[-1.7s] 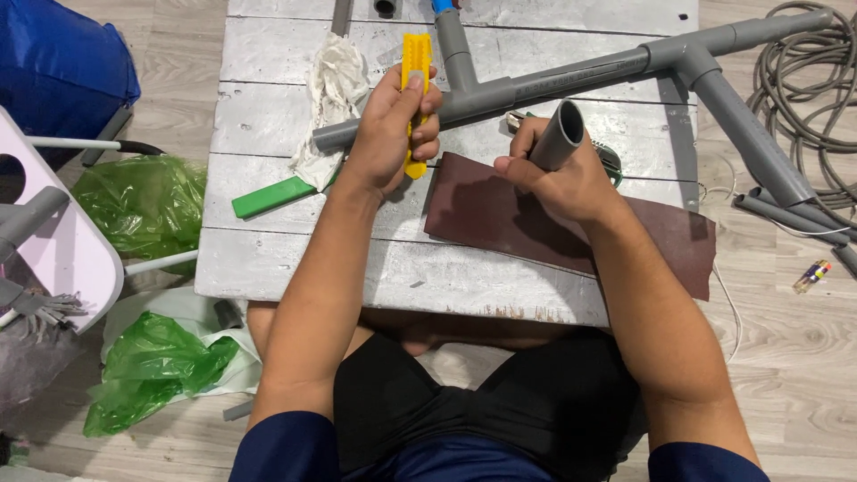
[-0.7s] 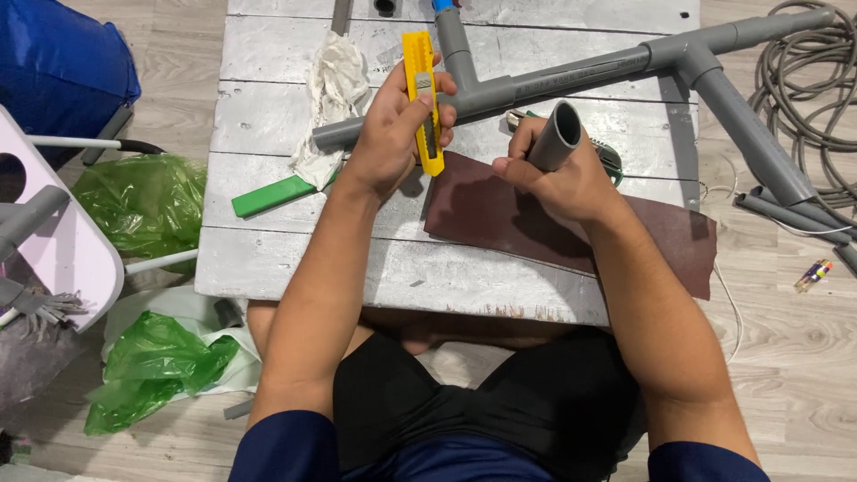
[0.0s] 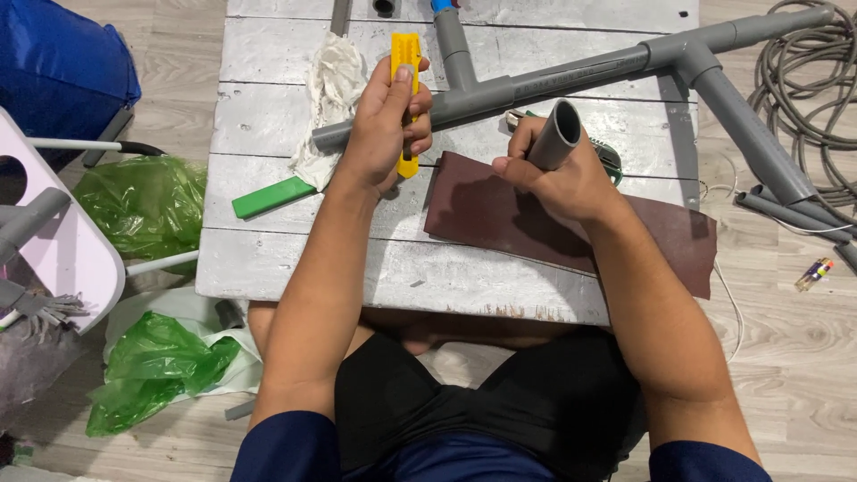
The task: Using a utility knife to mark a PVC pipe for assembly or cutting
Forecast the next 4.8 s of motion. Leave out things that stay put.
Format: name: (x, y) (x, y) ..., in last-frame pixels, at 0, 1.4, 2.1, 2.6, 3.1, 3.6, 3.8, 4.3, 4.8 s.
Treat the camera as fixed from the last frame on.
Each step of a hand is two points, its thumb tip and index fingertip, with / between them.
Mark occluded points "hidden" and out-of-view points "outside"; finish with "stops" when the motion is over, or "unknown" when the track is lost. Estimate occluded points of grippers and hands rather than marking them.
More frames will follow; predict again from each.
left hand: (404, 69)/(429, 60) (417, 78)/(439, 61) (411, 68)/(446, 76) (423, 88)/(445, 56) (413, 69)/(442, 63) (416, 78)/(438, 59) (414, 81)/(441, 55) (416, 80)/(436, 61) (407, 67)/(435, 53)

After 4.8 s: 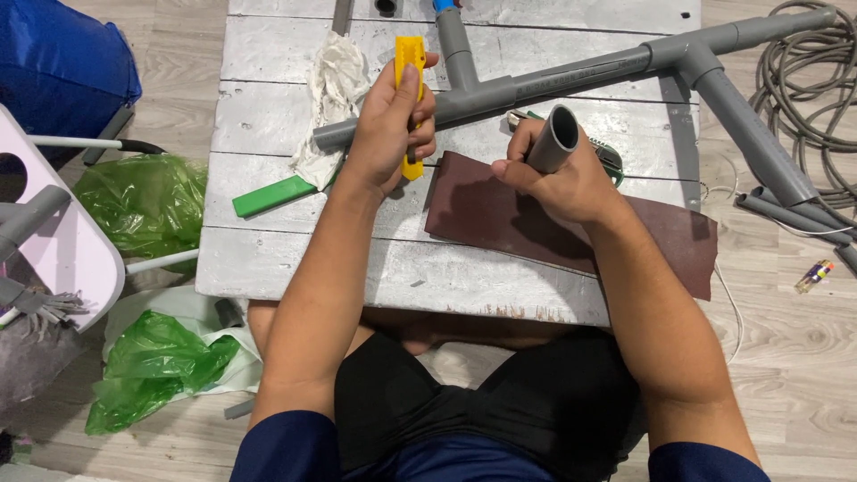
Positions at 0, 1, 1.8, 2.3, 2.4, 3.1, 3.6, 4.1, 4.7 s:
yellow utility knife: (411, 106) (444, 135) (445, 136) (446, 136) (446, 136) (438, 126) (398, 105) (422, 107) (423, 92)
short gray PVC pipe with angled end: (545, 158) (557, 157) (560, 162) (558, 166) (536, 176) (541, 165) (534, 170) stops
left hand: (409, 66)/(437, 53) (456, 118)/(480, 101) (457, 119)/(476, 108) (458, 120)/(477, 108) (459, 120)/(478, 108) (453, 102)/(472, 95) (374, 50)/(413, 79) (423, 80)/(442, 55) (395, 66)/(426, 38)
right hand: (496, 174)/(519, 175) (512, 175)/(524, 175) (513, 182)/(531, 186) (518, 196)/(521, 194) (487, 200)/(499, 202) (492, 192)/(505, 192) (487, 197)/(502, 196) stops

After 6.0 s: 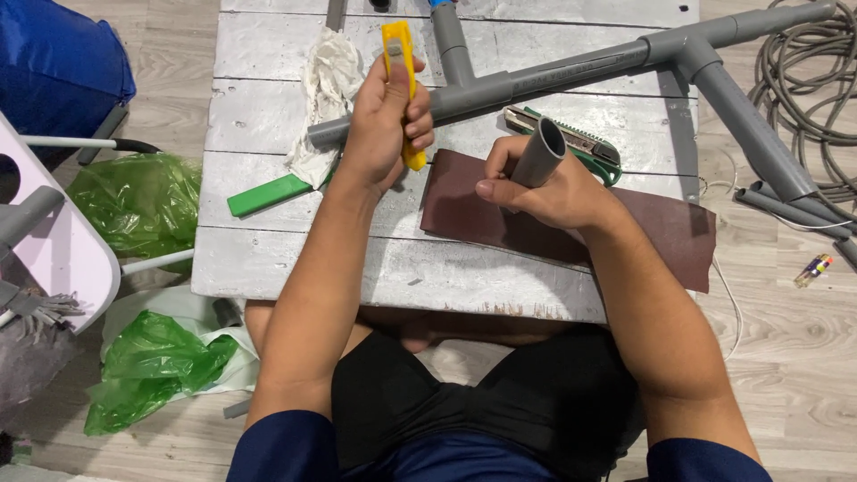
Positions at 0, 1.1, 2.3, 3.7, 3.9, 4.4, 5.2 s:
yellow utility knife: (404, 95) (400, 86) (412, 93) (425, 109) (420, 109) (406, 108) (403, 103)
short gray PVC pipe with angled end: (532, 169) (531, 168) (529, 170) (525, 189) stops
left hand: (397, 62)/(423, 65) (390, 59)/(410, 46) (408, 73)/(430, 47) (429, 93)/(449, 71) (421, 76)/(443, 80) (397, 62)/(425, 80) (402, 66)/(423, 75)
right hand: (481, 196)/(498, 193) (480, 197)/(497, 194) (480, 198)/(495, 194) (480, 221)/(495, 217) (478, 220)/(493, 216) (477, 218)/(491, 212) (476, 218)/(488, 210)

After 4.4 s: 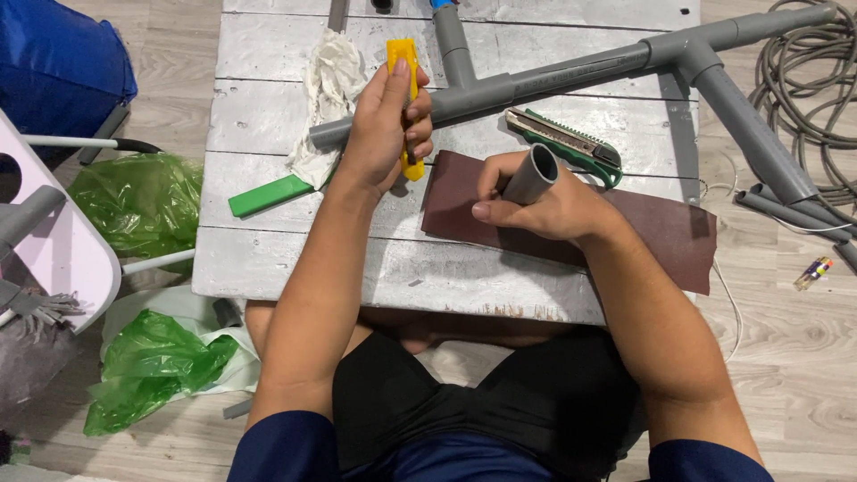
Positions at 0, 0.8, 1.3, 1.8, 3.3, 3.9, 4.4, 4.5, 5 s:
yellow utility knife: (407, 108) (404, 103) (396, 102) (414, 108) (432, 120) (422, 115) (418, 113) (417, 114) (431, 132)
short gray PVC pipe with angled end: (522, 187) (521, 188) (523, 187) (519, 189) (528, 188) (542, 164) (538, 172) (540, 176) (553, 165)
left hand: (398, 62)/(426, 80) (403, 66)/(424, 75) (381, 57)/(410, 75) (416, 78)/(437, 56) (433, 106)/(461, 80) (422, 98)/(446, 73) (420, 95)/(441, 70) (419, 96)/(442, 72) (438, 115)/(458, 97)
right hand: (477, 219)/(491, 213) (476, 218)/(489, 211) (478, 219)/(490, 212) (474, 220)/(486, 213) (485, 222)/(493, 216) (489, 187)/(497, 185) (495, 203)/(502, 198) (497, 206)/(504, 201) (506, 196)/(505, 185)

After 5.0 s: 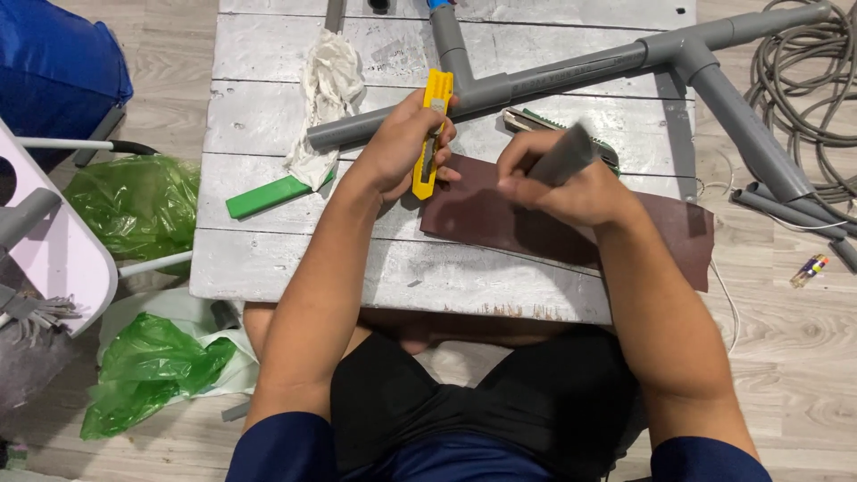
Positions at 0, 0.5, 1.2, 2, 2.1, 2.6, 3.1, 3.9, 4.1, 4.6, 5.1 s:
yellow utility knife: (431, 133) (432, 132) (433, 133) (424, 125) (423, 124) (410, 111) (416, 110) (417, 116) (427, 114) (453, 117) (422, 71)
short gray PVC pipe with angled end: (553, 166) (565, 159) (537, 180) (530, 178) (528, 178) (526, 181) (535, 169) (530, 176) (535, 168) (620, 90) (616, 83)
left hand: (438, 116)/(457, 98) (440, 117)/(459, 97) (442, 113)/(463, 99) (428, 82)/(452, 95) (431, 86)/(450, 91) (415, 72)/(434, 71) (417, 74)/(435, 70) (396, 58)/(445, 83) (422, 94)/(446, 61) (459, 126)/(467, 84) (410, 71)/(412, 55)
right hand: (506, 198)/(505, 187) (509, 182)/(509, 176) (491, 210)/(492, 203) (486, 207)/(487, 196) (484, 207)/(487, 197) (482, 208)/(486, 199) (488, 197)/(495, 192) (483, 208)/(490, 199) (491, 197)/(494, 191) (581, 100)/(586, 58) (659, 67)/(597, 48)

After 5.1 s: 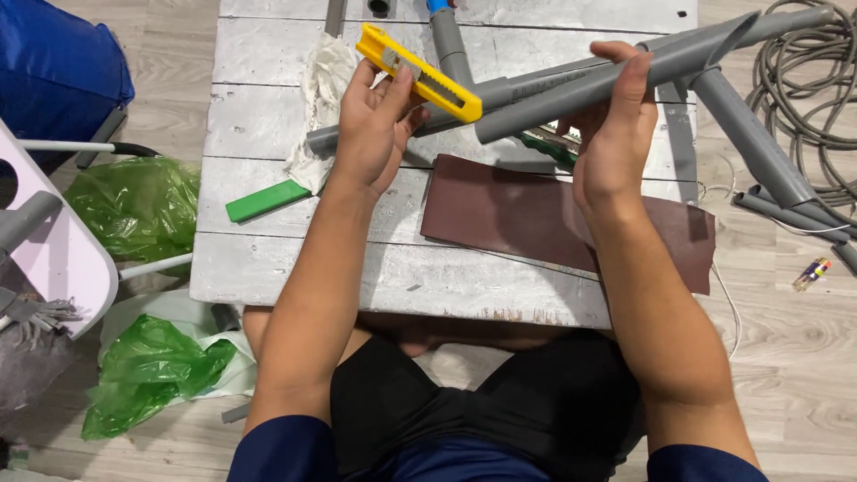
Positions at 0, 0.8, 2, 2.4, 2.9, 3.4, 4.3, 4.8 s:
yellow utility knife: (418, 74) (418, 74) (454, 137) (452, 169) (448, 130) (410, 84) (440, 63) (436, 59)
short gray PVC pipe with angled end: (609, 83) (609, 74) (593, 111) (582, 130) (531, 110) (552, 73) (599, 68) (586, 59)
left hand: (405, 74)/(408, 58) (404, 78)/(401, 65) (462, 138)/(477, 130) (462, 142)/(457, 133) (441, 100)/(453, 89) (411, 85)/(436, 54) (435, 99)/(433, 62) (431, 94)/(437, 68)
right hand: (651, 67)/(591, 49) (645, 60)/(602, 42) (544, 90)/(557, 86) (516, 134)/(547, 105) (534, 137)/(529, 89) (558, 119)/(555, 74) (553, 97)/(572, 90) (575, 83)/(583, 84)

